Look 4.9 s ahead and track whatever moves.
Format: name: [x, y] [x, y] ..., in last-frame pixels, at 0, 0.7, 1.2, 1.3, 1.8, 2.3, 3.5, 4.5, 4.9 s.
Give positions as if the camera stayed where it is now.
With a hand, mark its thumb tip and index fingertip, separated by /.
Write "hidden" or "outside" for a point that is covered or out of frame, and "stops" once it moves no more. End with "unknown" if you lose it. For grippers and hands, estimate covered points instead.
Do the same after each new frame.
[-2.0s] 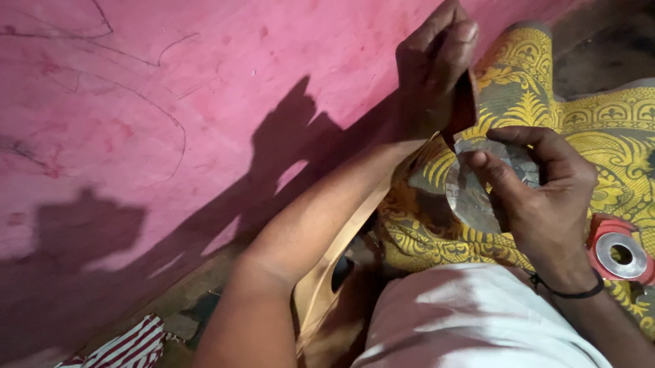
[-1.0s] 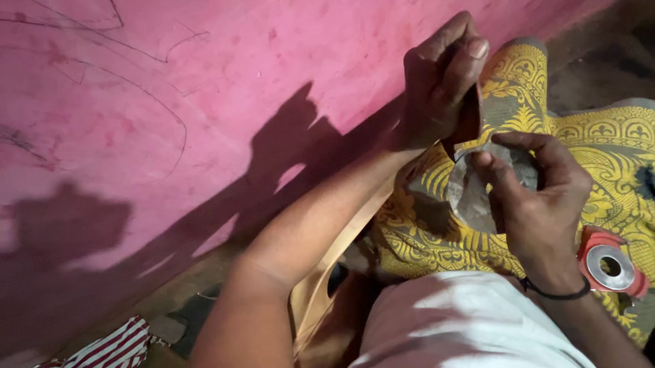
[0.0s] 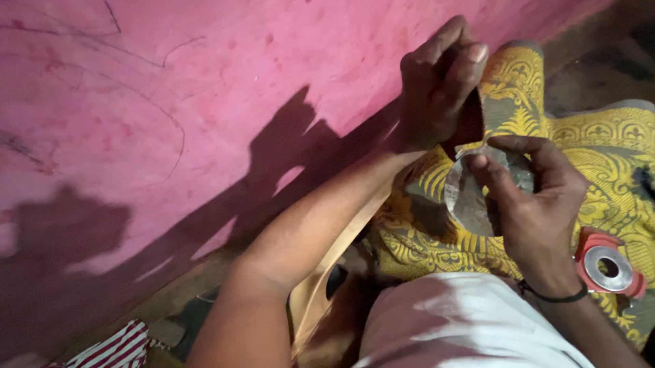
round metal cutting disc: [490, 190] [490, 183] [490, 184] [489, 185] [487, 178] [486, 176] [495, 188] [490, 175] [483, 181]
left hand: [477, 44]/[461, 70] [476, 43]/[468, 61] [475, 39]/[463, 60] [473, 40]/[463, 62] [467, 37]/[458, 59] [462, 36]/[449, 67] [473, 42]/[461, 70] [465, 34]/[452, 63] [464, 35]/[452, 64]
right hand: [482, 156]/[494, 143] [481, 152]/[491, 142] [479, 153]/[490, 140] [478, 152]/[488, 140] [476, 145]/[484, 136] [479, 141]/[488, 128] [487, 152]/[497, 142] [482, 140]/[491, 132] [476, 143]/[485, 135]

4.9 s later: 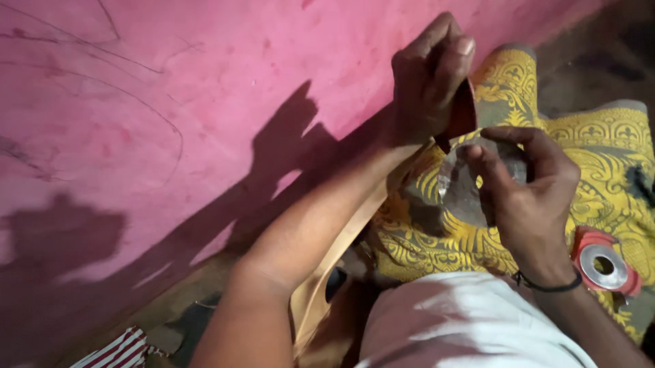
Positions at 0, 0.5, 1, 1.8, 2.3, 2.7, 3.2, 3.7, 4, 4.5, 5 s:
round metal cutting disc: [483, 182] [495, 174] [496, 187] [500, 175] [500, 189] [497, 189] [493, 171] [488, 182] [490, 181] [487, 173] [493, 185]
left hand: [464, 39]/[452, 68] [465, 46]/[455, 70] [468, 50]/[458, 71] [472, 49]/[459, 73] [477, 48]/[465, 72] [475, 45]/[464, 67] [466, 37]/[455, 63] [460, 43]/[450, 66] [458, 41]/[448, 64] [456, 41]/[445, 66] [466, 43]/[455, 67]
right hand: [476, 144]/[485, 137] [489, 137]/[496, 128] [490, 149]/[499, 143] [502, 139]/[505, 130] [492, 154]/[502, 146] [491, 151]/[501, 143] [489, 136]/[495, 128] [482, 144]/[490, 134] [482, 146]/[491, 138] [480, 139]/[488, 130] [485, 148]/[493, 140]

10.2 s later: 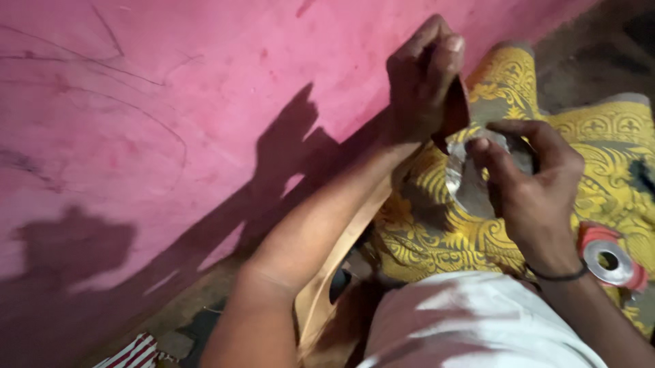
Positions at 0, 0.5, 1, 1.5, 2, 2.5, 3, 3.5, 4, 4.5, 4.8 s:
round metal cutting disc: [490, 174] [488, 171] [497, 177] [487, 169] [488, 175] [475, 166] [509, 180] [502, 180] [482, 171] stops
left hand: [455, 41]/[446, 66] [459, 37]/[447, 68] [468, 39]/[459, 64] [460, 30]/[448, 62] [458, 36]/[448, 59] [441, 35]/[431, 61] [449, 36]/[439, 66] [459, 40]/[445, 64] [458, 35]/[445, 64] [456, 33]/[445, 59] [455, 30]/[442, 61]
right hand: [482, 142]/[488, 134] [480, 138]/[487, 129] [490, 142]/[502, 134] [482, 135]/[487, 122] [477, 137]/[486, 132] [469, 137]/[475, 127] [505, 149]/[512, 135] [496, 147]/[500, 139] [472, 138]/[481, 129] stops

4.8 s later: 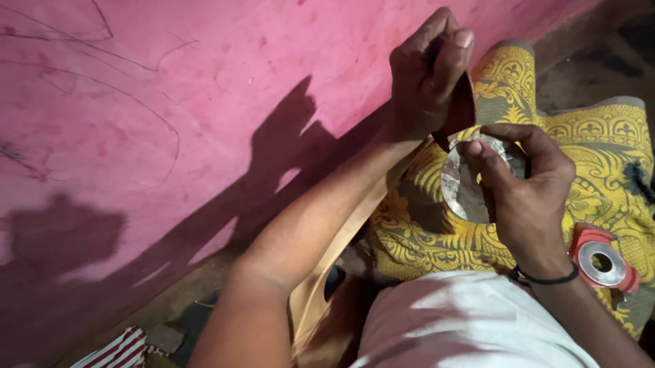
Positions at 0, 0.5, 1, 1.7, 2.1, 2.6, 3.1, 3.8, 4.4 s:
round metal cutting disc: [483, 178] [485, 173] [488, 183] [538, 171] [556, 181] [518, 182] [510, 184] [490, 174] [490, 177]
right hand: [475, 143]/[484, 137] [478, 137]/[486, 130] [480, 147]/[489, 138] [538, 157]/[501, 154] [542, 180]/[499, 168] [522, 155]/[502, 155] [515, 149]/[516, 131] [486, 137]/[488, 126] [484, 141]/[485, 130]

